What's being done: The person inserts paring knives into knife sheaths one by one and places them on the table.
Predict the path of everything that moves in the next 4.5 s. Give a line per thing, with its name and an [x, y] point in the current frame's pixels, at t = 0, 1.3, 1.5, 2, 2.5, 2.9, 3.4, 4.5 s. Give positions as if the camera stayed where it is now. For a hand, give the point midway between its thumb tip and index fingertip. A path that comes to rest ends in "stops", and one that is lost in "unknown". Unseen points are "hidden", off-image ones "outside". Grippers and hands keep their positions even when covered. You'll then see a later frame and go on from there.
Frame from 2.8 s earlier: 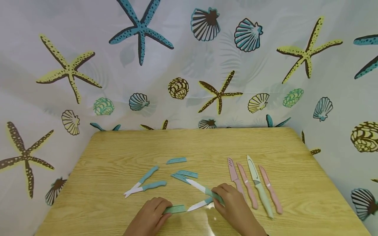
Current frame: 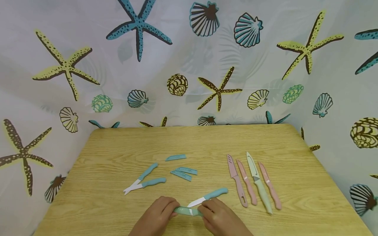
green-handled paring knife: [196, 212] [209, 209] [227, 204] [274, 187] [284, 191] [283, 190] stops
green knife sheath: [182, 210] [192, 204] [211, 195] [263, 173] [273, 175] stops
blue knife sheath: [181, 175] [181, 175] [181, 175] [181, 175] [183, 176] [184, 176] [182, 181] [183, 185]
left hand: [181, 205] [180, 195] [181, 190] [184, 181] [188, 179] [188, 180] stops
right hand: [201, 208] [214, 208] [232, 204] [275, 192] [282, 191] [282, 193] [281, 192] [281, 188]

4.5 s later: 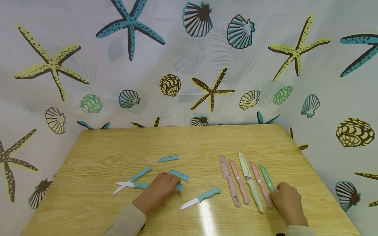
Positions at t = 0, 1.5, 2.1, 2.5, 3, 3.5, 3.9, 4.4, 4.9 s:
blue-handled paring knife: [201, 197] [201, 198] [200, 197] [204, 198] [210, 195] [206, 195] [205, 196] stops
blue knife sheath: [177, 186] [174, 191] [173, 192] [173, 192] [173, 193] [173, 194] stops
left hand: [181, 183] [177, 187] [176, 188] [175, 188] [176, 188] [176, 189] stops
right hand: [272, 187] [205, 191] [206, 194] [209, 196] [215, 194] [213, 195] [211, 196] [210, 197] [208, 195]

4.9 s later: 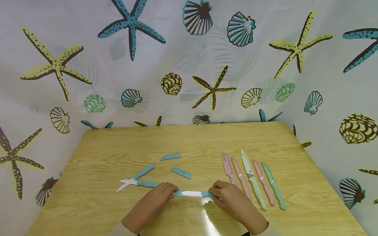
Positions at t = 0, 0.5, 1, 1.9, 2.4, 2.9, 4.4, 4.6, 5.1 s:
blue-handled paring knife: [204, 194] [196, 197] [195, 197] [198, 199] [231, 186] [277, 177] [281, 184] stops
blue knife sheath: [175, 193] [184, 197] [184, 198] [184, 199] [216, 178] [267, 163] [274, 169] stops
left hand: [178, 189] [185, 193] [186, 193] [186, 194] [180, 182] [182, 178] [183, 168] [181, 171] [180, 173]
right hand: [210, 193] [202, 195] [201, 195] [204, 198] [236, 188] [276, 181] [283, 176] [280, 176] [271, 178]

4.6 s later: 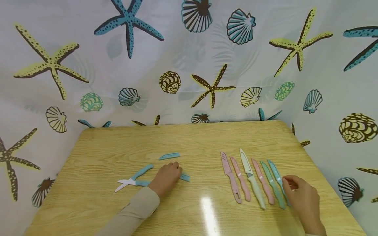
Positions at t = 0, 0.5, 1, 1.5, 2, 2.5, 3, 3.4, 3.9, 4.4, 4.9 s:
blue-handled paring knife: [138, 183] [138, 183] [138, 183] [138, 183] [138, 183] [138, 183] [139, 184] [139, 184] [141, 187] [147, 180] [158, 180]
blue knife sheath: [182, 176] [184, 178] [164, 168] [135, 178] [132, 193] [129, 197] [128, 198] [127, 198] [127, 197] [130, 197] [134, 195]
left hand: [180, 171] [179, 173] [163, 166] [136, 175] [132, 188] [130, 192] [129, 193] [129, 193] [130, 192] [131, 192] [135, 191]
right hand: [279, 176] [271, 178] [257, 173] [229, 172] [185, 177] [160, 180] [154, 181] [154, 182] [157, 186] [162, 184] [173, 184]

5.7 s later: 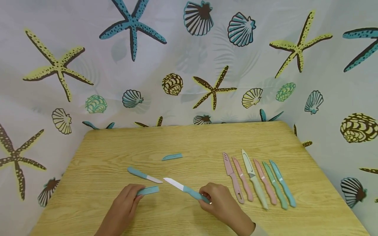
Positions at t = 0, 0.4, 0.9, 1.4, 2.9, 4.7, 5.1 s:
blue-handled paring knife: [186, 189] [188, 196] [187, 201] [183, 203] [264, 186] [289, 184] [289, 184]
blue knife sheath: [148, 191] [152, 192] [154, 194] [169, 199] [252, 171] [280, 169] [280, 169]
left hand: [147, 187] [152, 188] [156, 190] [169, 194] [171, 172] [178, 157] [176, 157]
right hand: [199, 195] [202, 200] [201, 203] [198, 205] [270, 197] [298, 190] [292, 186]

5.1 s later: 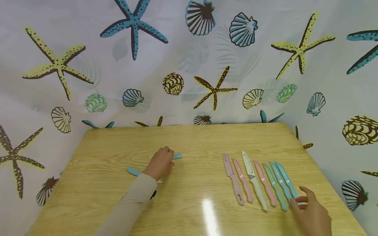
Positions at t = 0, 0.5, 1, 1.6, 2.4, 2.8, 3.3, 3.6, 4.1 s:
blue knife sheath: [175, 156] [175, 156] [176, 160] [176, 161] [164, 164] [142, 170] [123, 172] [120, 174] [118, 177]
left hand: [176, 157] [176, 158] [175, 159] [174, 159] [164, 165] [146, 169] [128, 170] [124, 173] [122, 175]
right hand: [292, 188] [283, 195] [275, 197] [263, 199] [215, 191] [180, 190] [151, 182] [145, 177] [141, 176]

